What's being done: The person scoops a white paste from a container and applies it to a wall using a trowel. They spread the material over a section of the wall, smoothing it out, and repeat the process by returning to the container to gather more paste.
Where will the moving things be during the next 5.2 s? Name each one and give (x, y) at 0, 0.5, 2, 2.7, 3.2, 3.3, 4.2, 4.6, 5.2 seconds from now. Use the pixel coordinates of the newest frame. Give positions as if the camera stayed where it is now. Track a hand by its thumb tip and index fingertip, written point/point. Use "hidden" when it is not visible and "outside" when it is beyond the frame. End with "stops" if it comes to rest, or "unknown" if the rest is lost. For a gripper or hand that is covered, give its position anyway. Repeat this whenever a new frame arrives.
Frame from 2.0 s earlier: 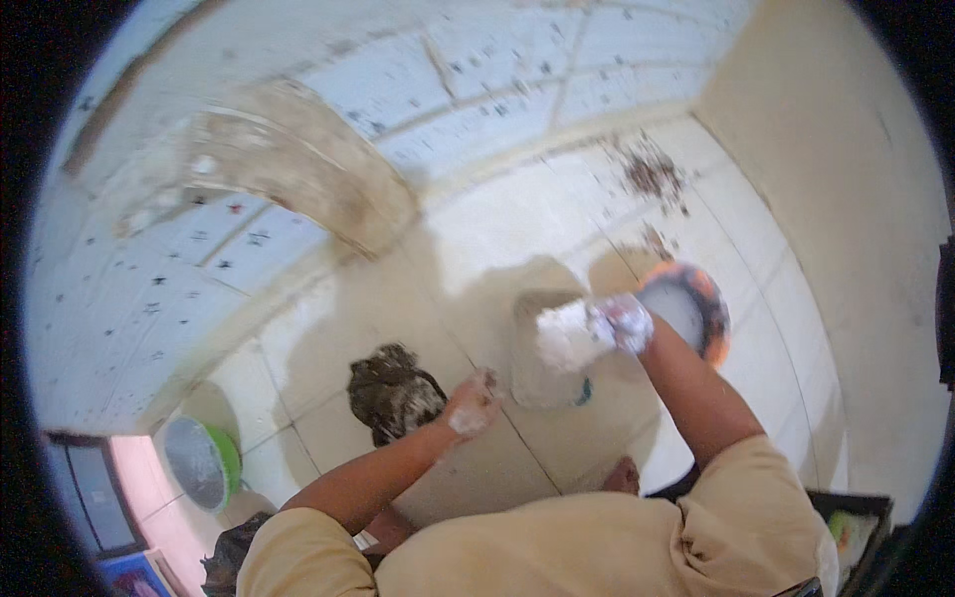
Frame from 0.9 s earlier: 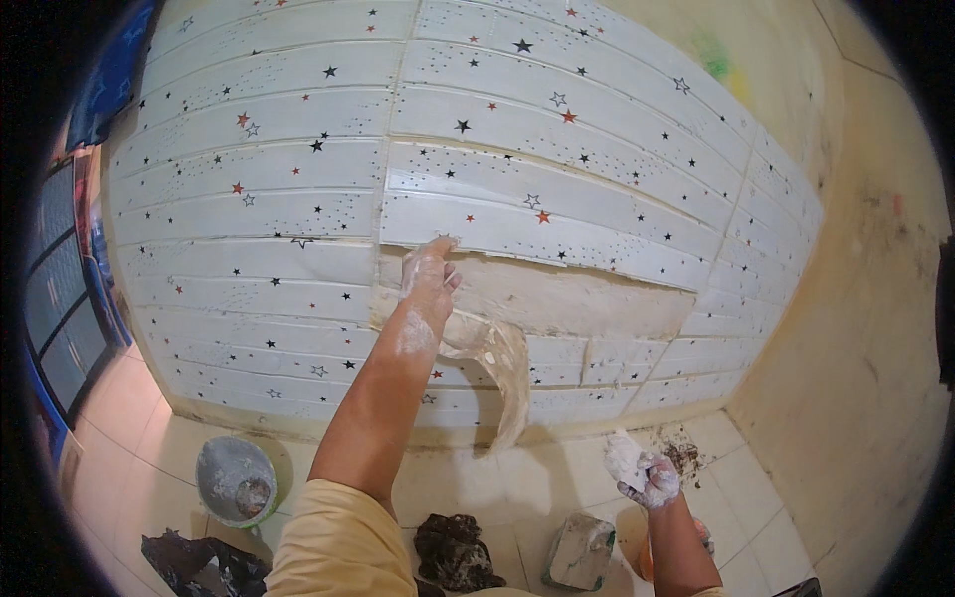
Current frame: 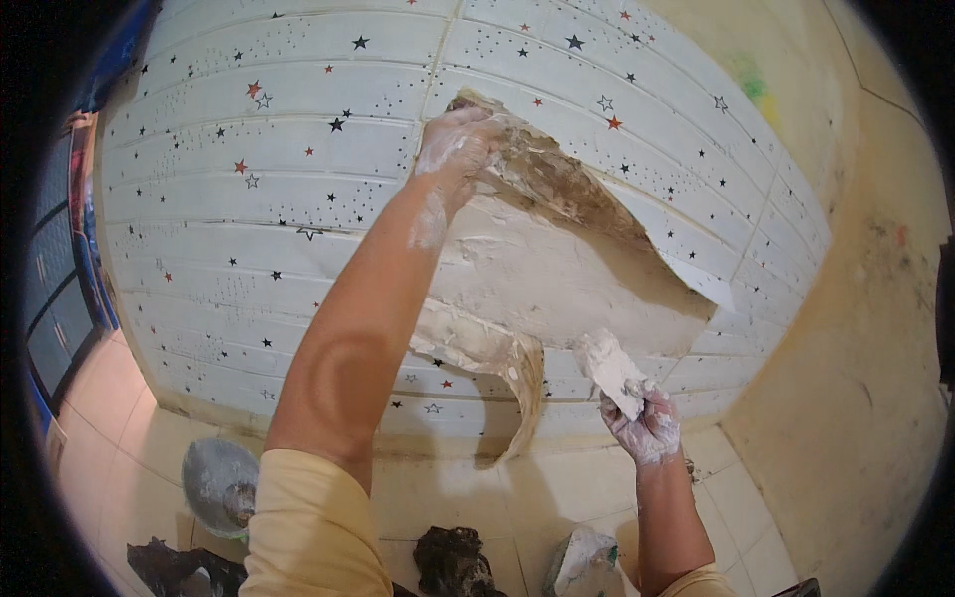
paste-coated trowel: (609, 369) (546, 300) (450, 237) (498, 209) (517, 233) (540, 241) (586, 250) (517, 228) (523, 243)
left hand: (509, 123)/(495, 117) (480, 137)/(501, 100) (496, 124)/(476, 109) (496, 124)/(475, 107) (496, 122)/(473, 104) (496, 121)/(474, 103) (496, 124)/(477, 112) stops
right hand: (641, 382)/(622, 366) (583, 305)/(567, 288) (450, 246)/(476, 219) (520, 227)/(526, 213) (544, 240)/(550, 235) (562, 242)/(567, 238) (602, 257)/(607, 250) (551, 237)/(557, 228) (552, 245)/(563, 243)

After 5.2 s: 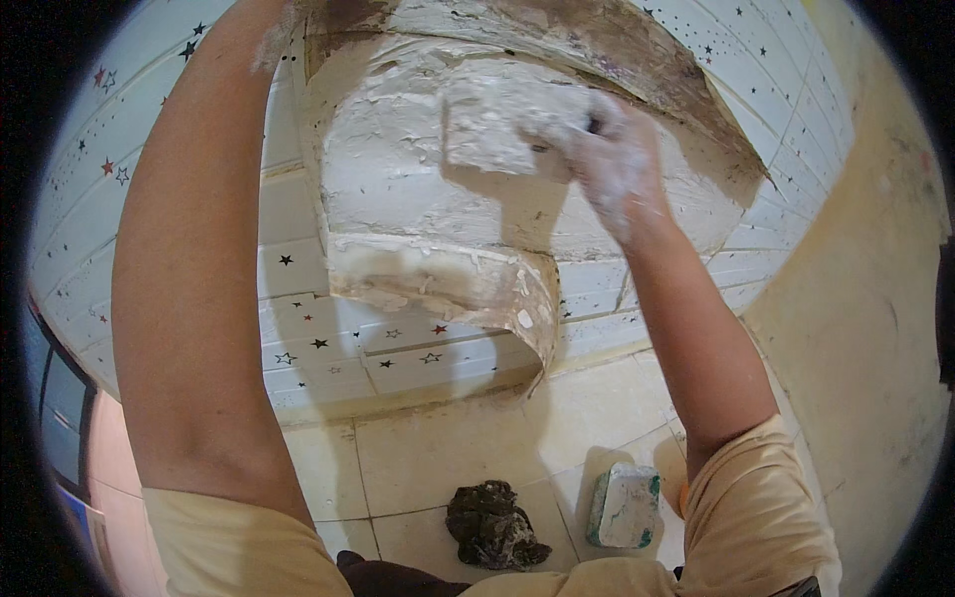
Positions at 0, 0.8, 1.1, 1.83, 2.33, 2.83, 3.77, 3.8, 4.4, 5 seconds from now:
paste-coated trowel: (507, 128) (679, 154) (563, 121) (440, 138) (664, 158) (562, 118) (685, 173) (688, 181) (429, 149) (550, 121)
right hand: (553, 126)/(567, 122) (667, 179)/(691, 185) (557, 129)/(585, 109) (470, 133)/(511, 115) (687, 160)/(692, 167) (576, 118)/(605, 118) (675, 190)/(695, 201) (677, 191)/(697, 203) (438, 157)/(457, 149) (564, 122)/(604, 120)

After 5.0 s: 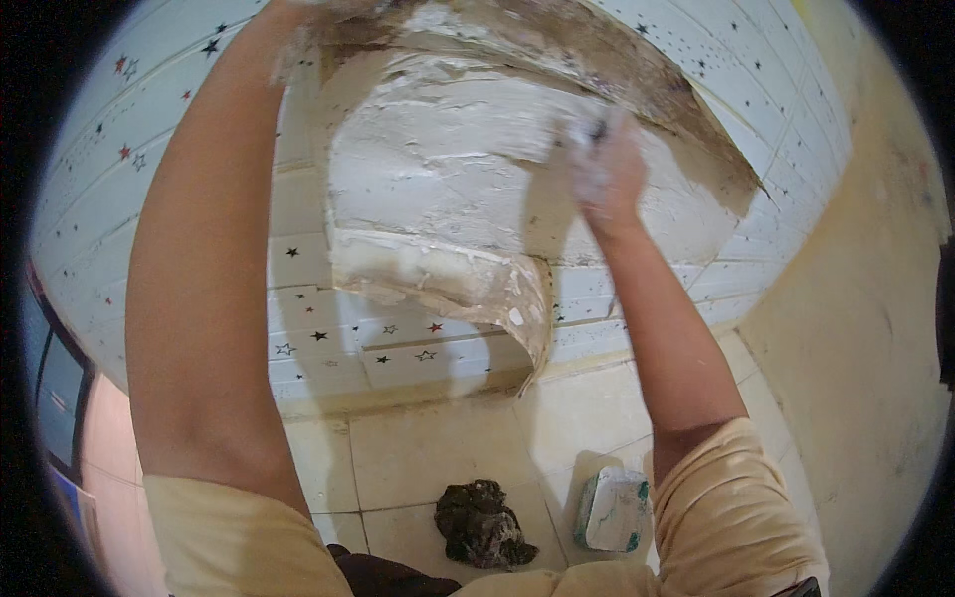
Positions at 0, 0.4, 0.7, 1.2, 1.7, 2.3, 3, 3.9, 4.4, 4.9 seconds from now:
paste-coated trowel: (549, 131) (468, 129) (466, 97) (402, 114) (423, 103) (456, 130) (391, 104) (514, 156) (523, 136) (647, 186)
star-patterned wall panel sheet: (597, 57) (581, 50) (585, 44) (593, 47) (586, 46) (583, 51) (592, 38) (605, 52) (596, 53) (599, 59)
right hand: (562, 133)/(601, 131) (501, 138)/(541, 118) (474, 99)/(515, 84) (436, 123)/(476, 103) (456, 103)/(492, 84) (485, 130)/(509, 104) (419, 111)/(457, 99) (539, 154)/(563, 139) (517, 140)/(558, 112) (665, 191)/(676, 185)

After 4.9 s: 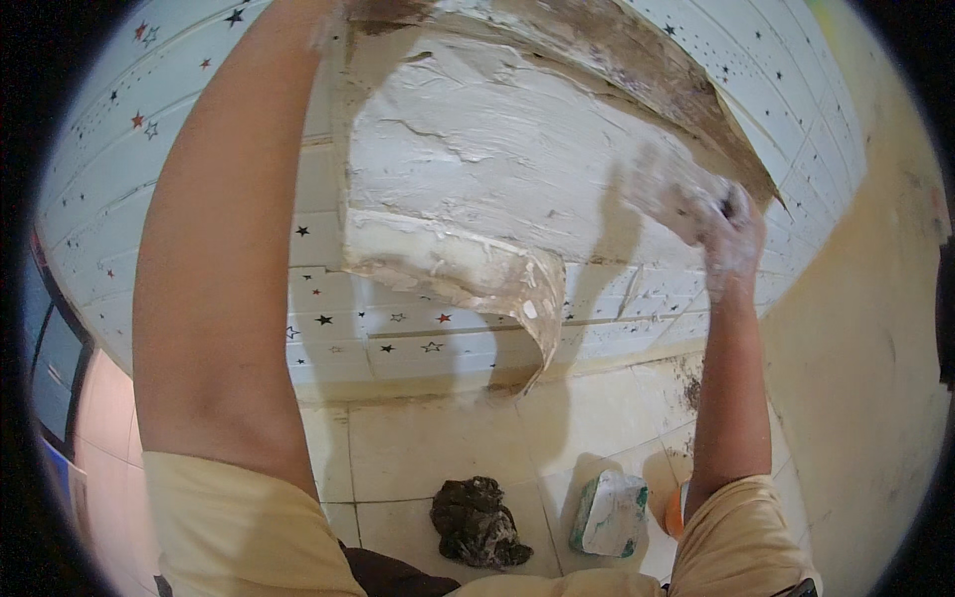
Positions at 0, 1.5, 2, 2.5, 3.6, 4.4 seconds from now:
paste-coated trowel: (668, 187) (513, 186) (715, 372) (658, 490) (611, 495) (606, 497)
star-patterned wall panel sheet: (627, 57) (606, 65) (605, 102) (600, 175) stops
right hand: (686, 193)/(697, 188) (519, 218)/(536, 194) (741, 361)/(737, 355) (666, 484)/(673, 473) (612, 505)/(614, 502) (607, 505)/(612, 499)

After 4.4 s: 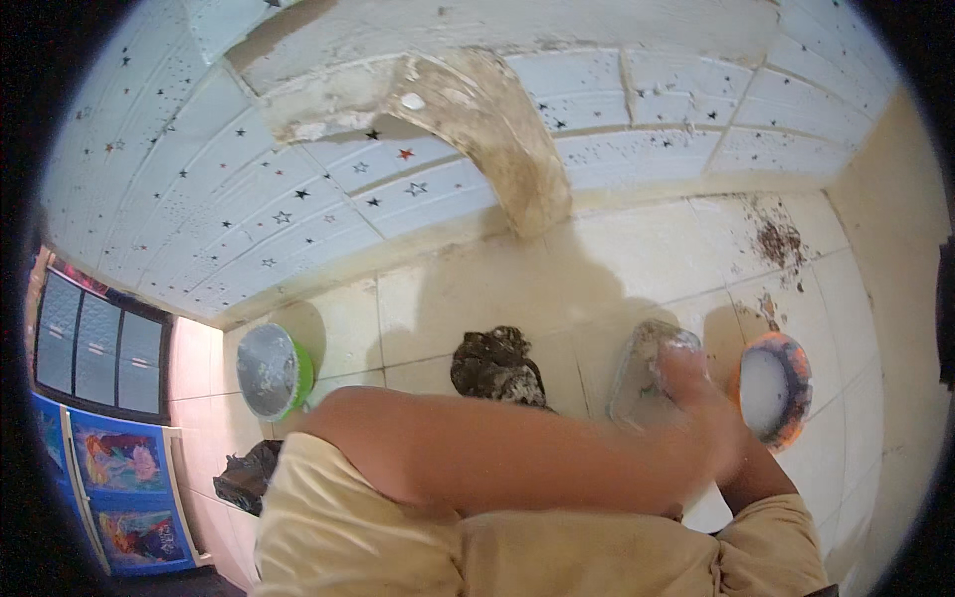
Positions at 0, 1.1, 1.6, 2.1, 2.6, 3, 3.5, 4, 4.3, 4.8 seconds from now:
paste-coated trowel: (661, 355) (664, 362) (668, 363) (676, 355) (674, 369) (665, 377) (672, 372) (668, 373) stops
dark dirty rag: (497, 369) (420, 349) (494, 480) (522, 404) (514, 406) (497, 303) (516, 371) (527, 292) (407, 300) (510, 460)
left hand: (639, 423)/(666, 381) (421, 334)/(394, 319) (492, 493)/(516, 482) (527, 420)/(546, 393) (516, 409)/(525, 383) (511, 324)/(505, 288) (518, 385)/(529, 355) (546, 297)/(533, 268) (416, 297)/(392, 287) (501, 486)/(514, 463)
right hand: (661, 366)/(668, 359) (664, 364)/(667, 349) (665, 359)/(671, 346) (671, 348)/(677, 336) (671, 367)/(679, 359) (666, 374)/(676, 367) (672, 369)/(678, 360) (668, 371)/(672, 354) (666, 368)/(674, 360) (665, 368)/(666, 352)

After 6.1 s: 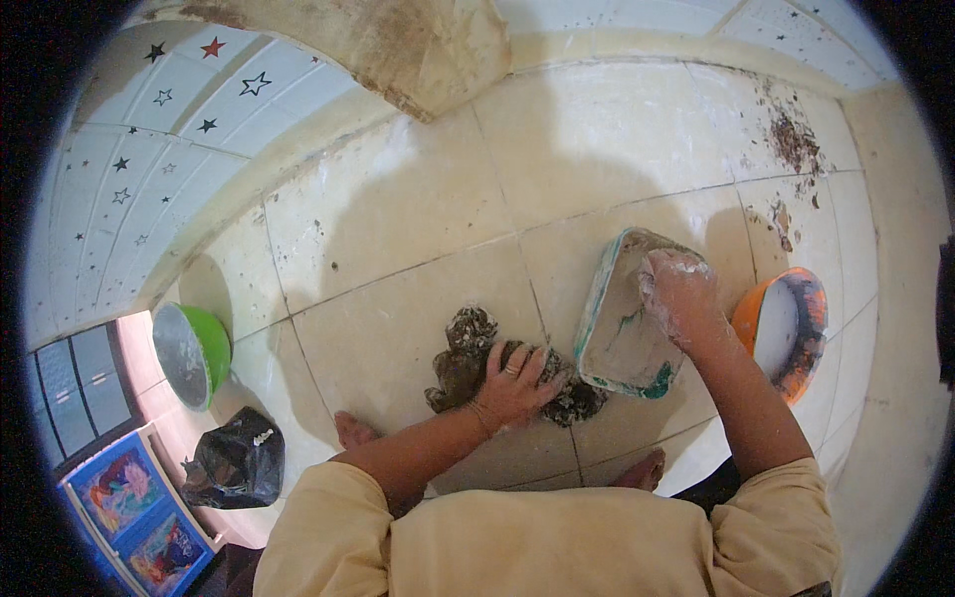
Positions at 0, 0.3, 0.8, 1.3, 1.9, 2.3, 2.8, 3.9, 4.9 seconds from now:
paste-coated trowel: (648, 284) (653, 288) (645, 295) (647, 292) (604, 283) (605, 258) (640, 273) (564, 258) (585, 196)
dark dirty rag: (500, 376) (438, 282) (445, 306) (363, 236) (314, 235) (314, 212) stops
rectangular green paste container: (634, 316) (634, 316) (634, 316) (634, 316) (634, 316) (634, 316) (641, 307) (524, 223) (556, 183)
left hand: (532, 408)/(562, 380) (466, 285)/(456, 244) (456, 346)/(464, 320) (371, 265)/(367, 230) (365, 219)/(373, 161) (588, 273)/(548, 250) (601, 266)/(590, 258) (478, 232)/(488, 211) (535, 253)/(518, 187)
right hand: (646, 279)/(658, 273) (654, 286)/(665, 279) (646, 293)/(655, 285) (644, 288)/(658, 282) (613, 295)/(616, 291) (621, 266)/(619, 258) (645, 276)/(651, 262) (564, 259)/(578, 244) (586, 221)/(596, 198)

